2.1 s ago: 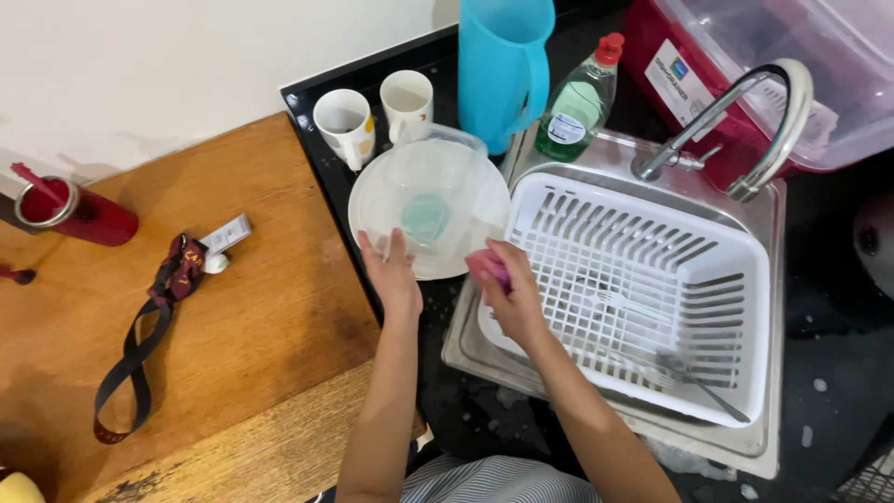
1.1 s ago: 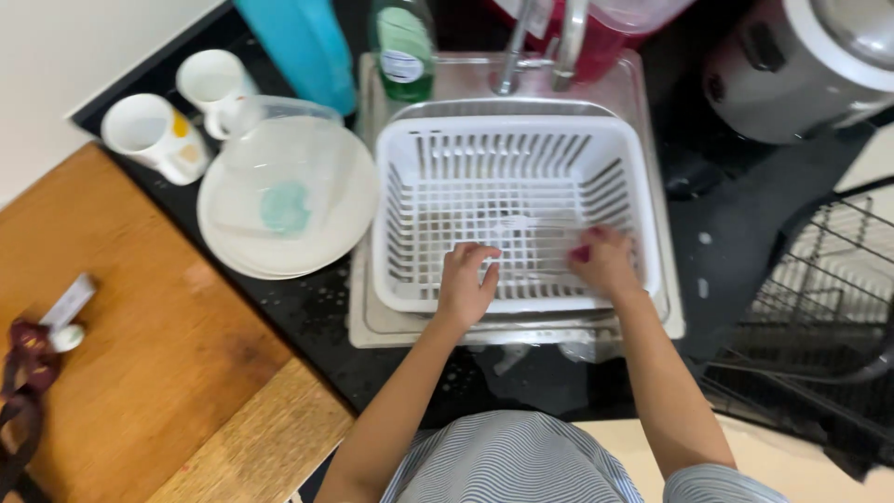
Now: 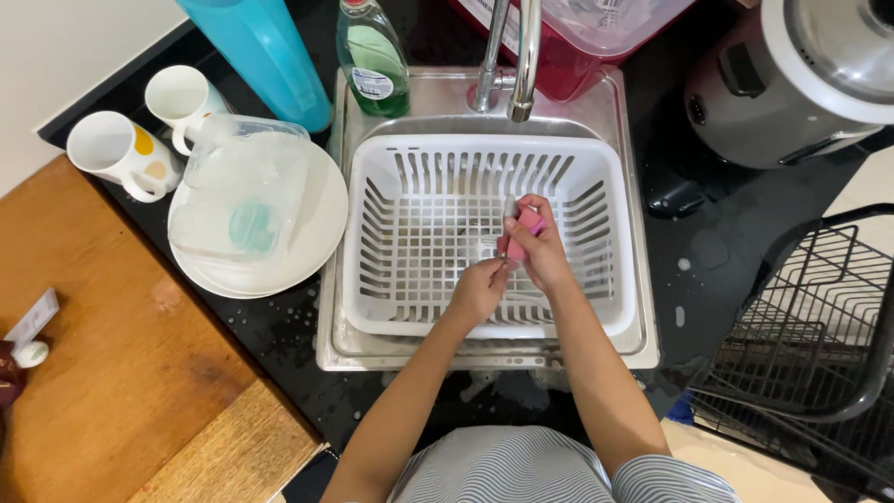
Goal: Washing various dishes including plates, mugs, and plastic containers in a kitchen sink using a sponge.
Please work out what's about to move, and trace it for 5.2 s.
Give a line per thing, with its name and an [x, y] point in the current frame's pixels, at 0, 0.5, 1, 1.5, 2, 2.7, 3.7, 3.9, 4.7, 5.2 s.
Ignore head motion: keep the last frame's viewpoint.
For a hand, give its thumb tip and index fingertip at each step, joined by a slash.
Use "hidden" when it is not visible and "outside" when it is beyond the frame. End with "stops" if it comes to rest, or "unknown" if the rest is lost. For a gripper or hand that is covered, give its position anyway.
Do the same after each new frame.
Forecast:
pink sponge: [524, 233] [512, 226] [457, 247] [386, 278] [378, 277] [496, 233] [497, 241] [504, 223] [517, 216] [493, 218]
metal spoon: [506, 249] [497, 238] [453, 230] [362, 238] [314, 225] [312, 216] stops
white plastic fork: [510, 245] [510, 245] [510, 245] [510, 245] [510, 245] hidden [479, 249] [474, 248] [466, 237] [470, 255]
left hand: [507, 270]/[514, 267] [484, 284]/[486, 287] [443, 284]/[447, 292] [370, 292]/[379, 296] [316, 281]/[323, 270] [456, 263]/[460, 254] [462, 268]/[469, 261] [461, 266]/[464, 258] [456, 260]/[457, 252] [461, 274]/[462, 275]
right hand: [512, 224]/[522, 204] [508, 210]/[505, 212] [473, 233]/[464, 215] [383, 254]/[381, 241] [371, 266]/[374, 240] [487, 258]/[494, 215] [500, 248]/[498, 229] [503, 237]/[508, 217] [533, 201]/[529, 191] [497, 205]/[502, 184]

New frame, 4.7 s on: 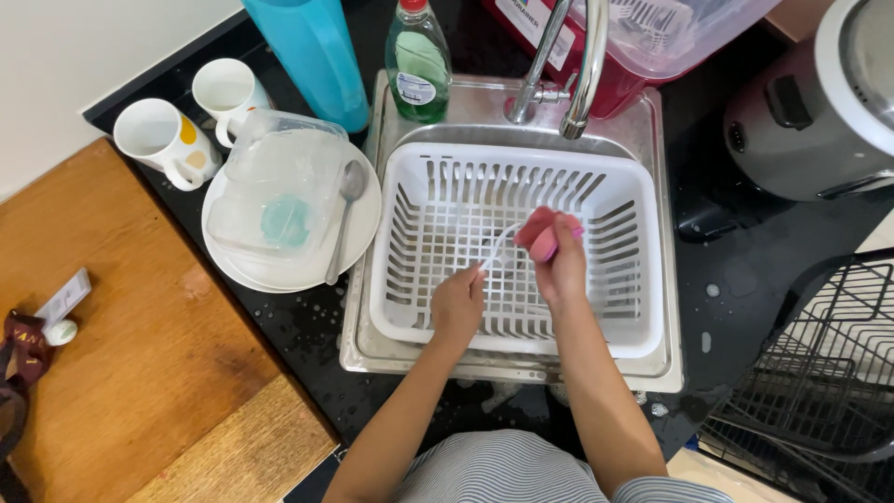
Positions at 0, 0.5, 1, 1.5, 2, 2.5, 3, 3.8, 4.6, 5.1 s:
pink sponge: [545, 233] [521, 234] [433, 264] [446, 272] hidden hidden hidden hidden [538, 248] [524, 248]
white plastic fork: [493, 251] [496, 270] [425, 243] [346, 232] [332, 230] stops
white plastic spoon: [549, 329] [549, 329] [549, 329] [549, 329] [549, 329] [549, 329] [528, 305] [542, 295] [521, 264] [510, 261]
left hand: [481, 273]/[482, 265] [485, 288]/[484, 289] [445, 301]/[449, 301] [339, 256]/[336, 275] [433, 291]/[424, 277] [492, 313]/[491, 297] [503, 310]/[502, 298] [515, 305]/[522, 276] [500, 282]/[512, 261] [498, 289]/[496, 285]
right hand: [563, 219]/[558, 210] [527, 221]/[532, 200] [429, 253]/[434, 242] [430, 274]/[435, 259] [539, 327]/[552, 314] [541, 326]/[551, 313] [553, 320]/[550, 311] [576, 320]/[572, 307] [529, 244]/[550, 221] [547, 220]/[533, 217]

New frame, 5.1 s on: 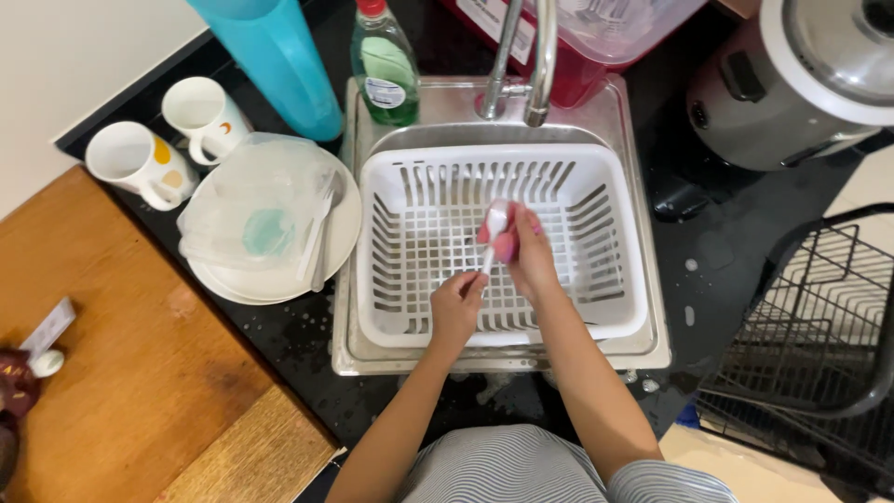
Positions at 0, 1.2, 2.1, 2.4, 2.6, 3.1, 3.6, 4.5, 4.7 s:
pink sponge: [506, 236] [411, 271] [567, 265] [568, 278] [565, 276] [511, 288] [448, 303] [445, 269] [472, 248]
white plastic spoon: [490, 249] [332, 258] [318, 247] stops
clear plastic lid: [540, 256] [540, 256] [540, 256] [540, 256] [540, 256] [533, 259] [432, 264] [433, 268] [455, 273]
left hand: [484, 279]/[481, 275] [340, 286]/[338, 285] [459, 295]/[457, 272] [518, 309]/[518, 288] [519, 311]/[521, 291] [492, 305]/[493, 289] [428, 269]/[423, 257] [434, 284]/[425, 250] [451, 293]/[445, 256]
right hand: [525, 206]/[512, 205] [414, 249]/[415, 238] [552, 259]/[583, 244] [558, 271]/[597, 258] [554, 272]/[585, 264] [524, 278]/[554, 272] [437, 314]/[455, 270] [450, 281]/[451, 238] [472, 248]/[475, 237]

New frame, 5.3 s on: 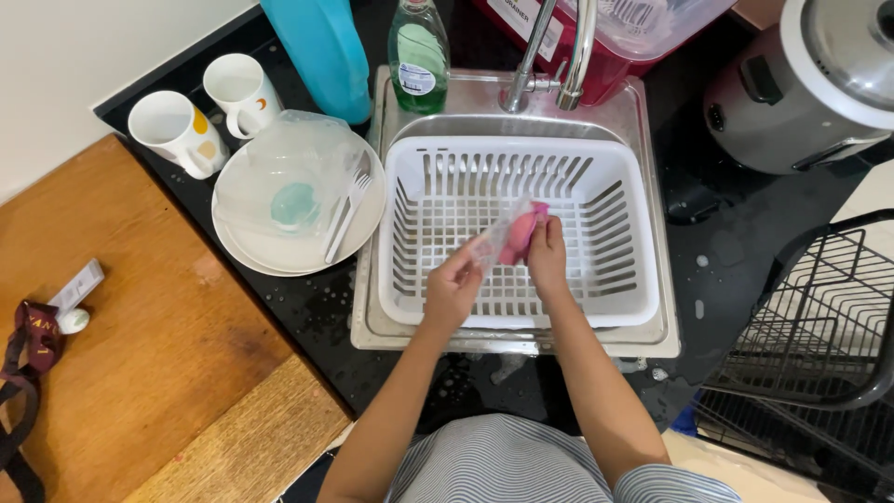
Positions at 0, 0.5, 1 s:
clear plastic lid: [500, 235] [484, 226] [484, 243]
left hand: [480, 268]/[481, 238] [485, 281]/[502, 257] [463, 281]/[447, 244]
right hand: [540, 219]/[535, 228] [519, 243]/[526, 217] [525, 238]/[544, 213]

